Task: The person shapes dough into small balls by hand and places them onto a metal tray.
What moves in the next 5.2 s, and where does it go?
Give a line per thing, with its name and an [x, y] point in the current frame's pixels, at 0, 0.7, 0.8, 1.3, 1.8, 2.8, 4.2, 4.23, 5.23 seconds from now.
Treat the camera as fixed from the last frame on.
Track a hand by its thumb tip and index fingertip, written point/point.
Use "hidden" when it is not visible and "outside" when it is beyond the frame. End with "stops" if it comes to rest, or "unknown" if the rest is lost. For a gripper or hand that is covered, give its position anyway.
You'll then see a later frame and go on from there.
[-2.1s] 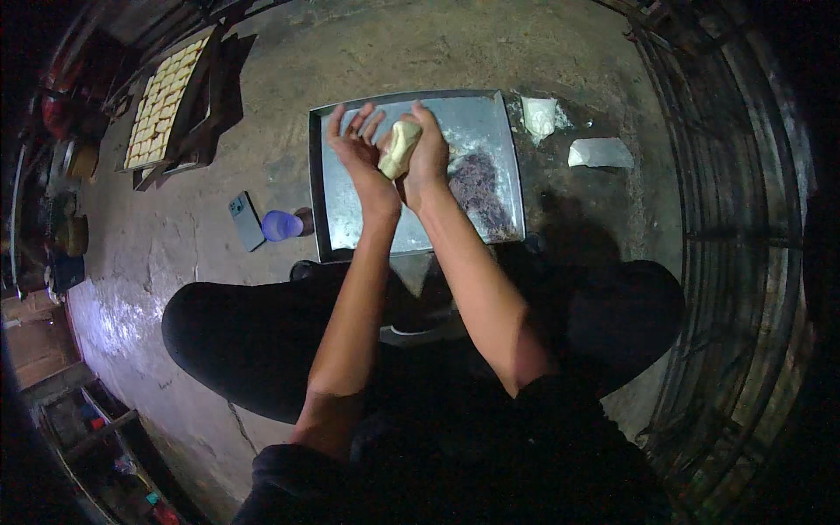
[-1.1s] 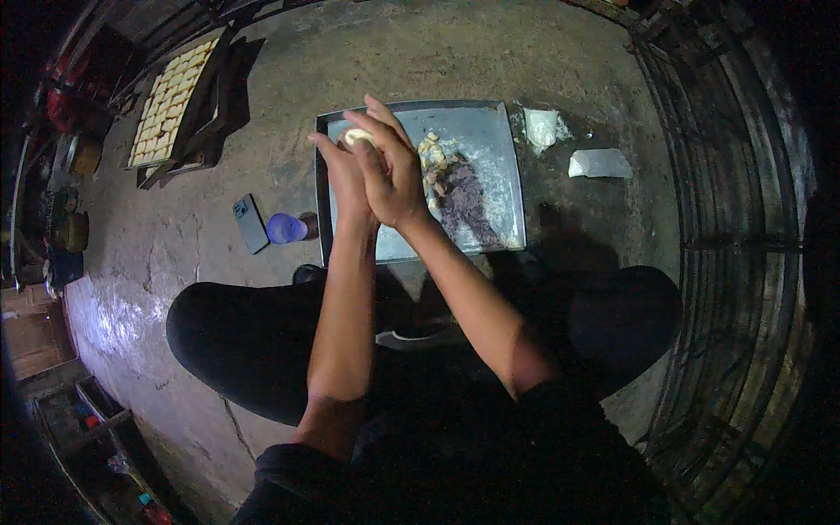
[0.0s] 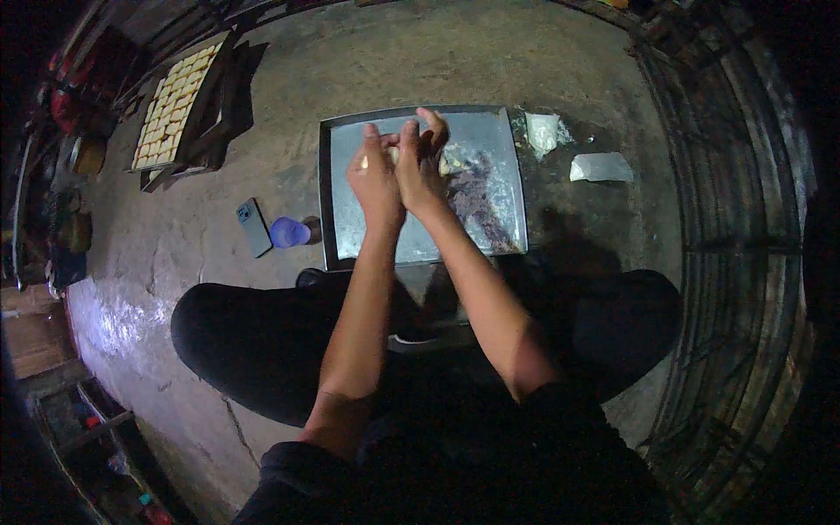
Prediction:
large pale dough lump: [387, 157] [400, 150] [409, 167] [371, 186] [371, 188] hidden [384, 182] [384, 182] [376, 149]
left hand: [370, 126]/[400, 143] [368, 126]/[408, 124] [383, 125]/[411, 127] [303, 141]/[335, 163] [297, 141]/[332, 155] [376, 130]/[405, 132] [351, 132]/[395, 124] [353, 130]/[399, 123] [328, 127]/[378, 126]
right hand: [402, 126]/[427, 111] [427, 131]/[404, 156] [435, 127]/[419, 155] [392, 139]/[365, 178] [371, 152]/[382, 180] [447, 109]/[412, 113] [403, 135]/[390, 171] [399, 137]/[393, 162] [407, 133]/[391, 119]

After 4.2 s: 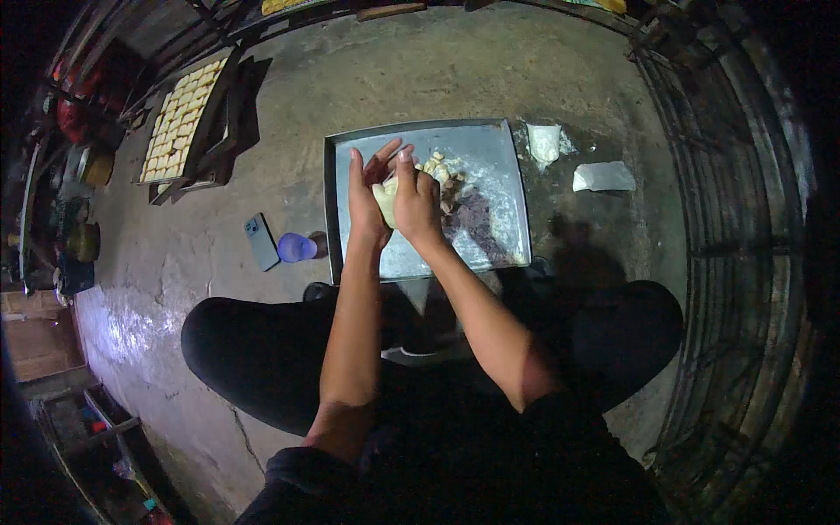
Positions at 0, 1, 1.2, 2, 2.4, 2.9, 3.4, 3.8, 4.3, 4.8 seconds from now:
large pale dough lump: [386, 199] [376, 168] [421, 169] [394, 186] [394, 184] [394, 183] [375, 190] [358, 197] [387, 187] [416, 182]
left hand: [354, 150]/[400, 141] [330, 148]/[379, 145] [387, 148]/[408, 131] [358, 155]/[403, 154] [319, 163]/[350, 184] [353, 153]/[391, 149] [350, 162]/[379, 177] [323, 154]/[339, 171] [359, 148]/[374, 164] [405, 151]/[428, 160]
right hand: [400, 156]/[395, 180] [406, 153]/[391, 138] [446, 134]/[415, 159] [402, 158]/[422, 147] [362, 186]/[378, 172] [405, 159]/[405, 189] [372, 178]/[388, 190] [357, 193]/[377, 204] [425, 152]/[411, 147] [428, 146]/[449, 106]

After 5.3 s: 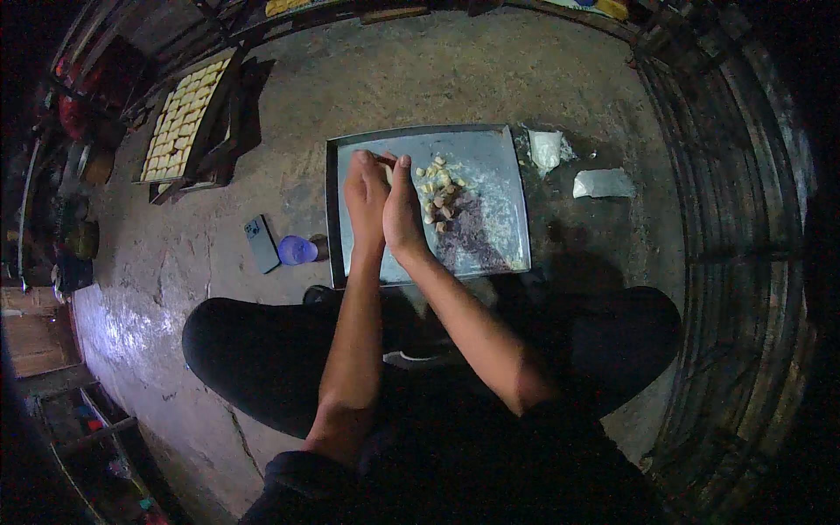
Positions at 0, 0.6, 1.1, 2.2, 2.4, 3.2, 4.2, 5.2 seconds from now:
large pale dough lump: [414, 188] [406, 189] [388, 189] [394, 170] [425, 170] [417, 184] [398, 195] [382, 179]
left hand: [365, 150]/[389, 158] [368, 160]/[394, 147] [353, 150]/[401, 128] [333, 159]/[392, 135] [386, 152]/[413, 137] [394, 167]/[433, 145] [352, 160]/[383, 171] [350, 155]/[374, 147]
right hand: [411, 158]/[394, 153] [423, 149]/[408, 186] [396, 155]/[417, 133] [424, 145]/[402, 139] [452, 132]/[431, 169] [446, 142]/[419, 167] [458, 142]/[426, 114] [424, 130]/[411, 128]

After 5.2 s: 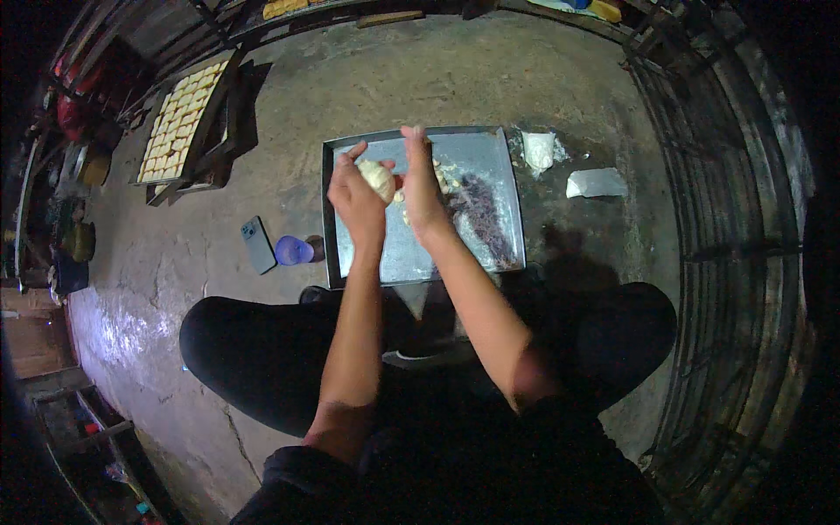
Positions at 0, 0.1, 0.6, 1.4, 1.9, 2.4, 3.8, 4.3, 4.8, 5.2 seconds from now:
large pale dough lump: [377, 180] [377, 184] [385, 186] [396, 187] [347, 197] [415, 161] [485, 159] [476, 166] [433, 216] [396, 228]
left hand: [346, 155]/[369, 148] [346, 154]/[373, 158] [350, 153]/[372, 147] [401, 160]/[438, 162] [311, 157]/[339, 175] [381, 151]/[395, 123] [411, 225]/[398, 223] [384, 211]/[374, 212] [359, 221]/[355, 222] [387, 244]/[383, 255]
right hand: [418, 131]/[405, 129] [400, 140]/[401, 130] [424, 145]/[393, 169] [464, 136]/[445, 137] [494, 127]/[472, 126] [437, 131]/[407, 130] [528, 129]/[492, 143] [513, 148]/[481, 150] [425, 213]/[432, 210] [402, 234]/[392, 220]

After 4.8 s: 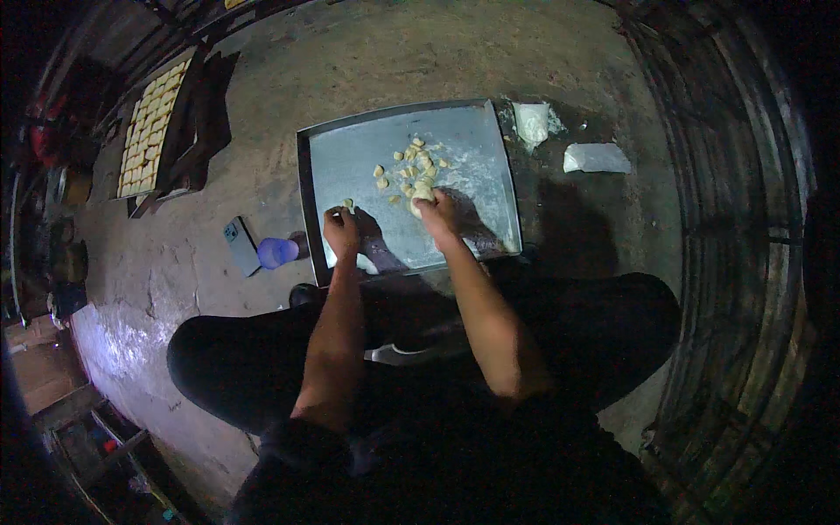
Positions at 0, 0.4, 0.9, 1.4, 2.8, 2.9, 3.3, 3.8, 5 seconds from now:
large pale dough lump: [421, 199] [382, 215] [393, 218] [405, 219] [355, 193] [353, 190] [371, 176] [350, 190] [331, 185]
left hand: [344, 209]/[340, 210] [375, 232]/[372, 242] [395, 289]/[397, 279] [392, 292]/[394, 283] [311, 181]/[356, 147] [302, 181]/[346, 143] [336, 163]/[368, 142] [323, 170]/[347, 172] [290, 158]/[329, 156]
right hand: [412, 197]/[420, 193] [390, 220]/[377, 206] [399, 223]/[386, 214] [406, 228]/[398, 212] [344, 206]/[356, 186] [340, 206]/[352, 179] [365, 181]/[374, 160] [357, 188]/[360, 172] [407, 137]/[373, 124]

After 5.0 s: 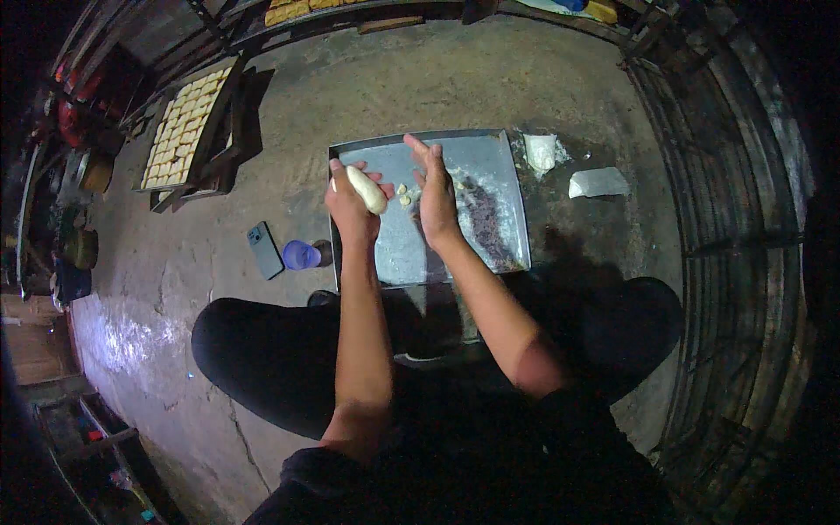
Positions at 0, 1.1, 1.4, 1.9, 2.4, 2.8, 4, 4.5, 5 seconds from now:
large pale dough lump: [365, 189] [373, 212] [376, 219] [392, 207] [374, 210] [344, 217] [392, 201] [393, 205] [391, 212]
left hand: [332, 161]/[364, 164] [362, 166]/[411, 166] [333, 174]/[358, 192] [348, 165]/[382, 158] [349, 169]/[365, 170] [294, 170]/[315, 169] [346, 168]/[382, 181] [373, 162]/[397, 161] [378, 163]/[398, 164]
right hand: [437, 148]/[405, 139] [406, 169]/[423, 161] [393, 180]/[392, 180] [407, 179]/[409, 198] [380, 197]/[392, 197] [356, 208]/[366, 224] [430, 149]/[450, 126] [397, 174]/[400, 134] [392, 195]/[379, 147]

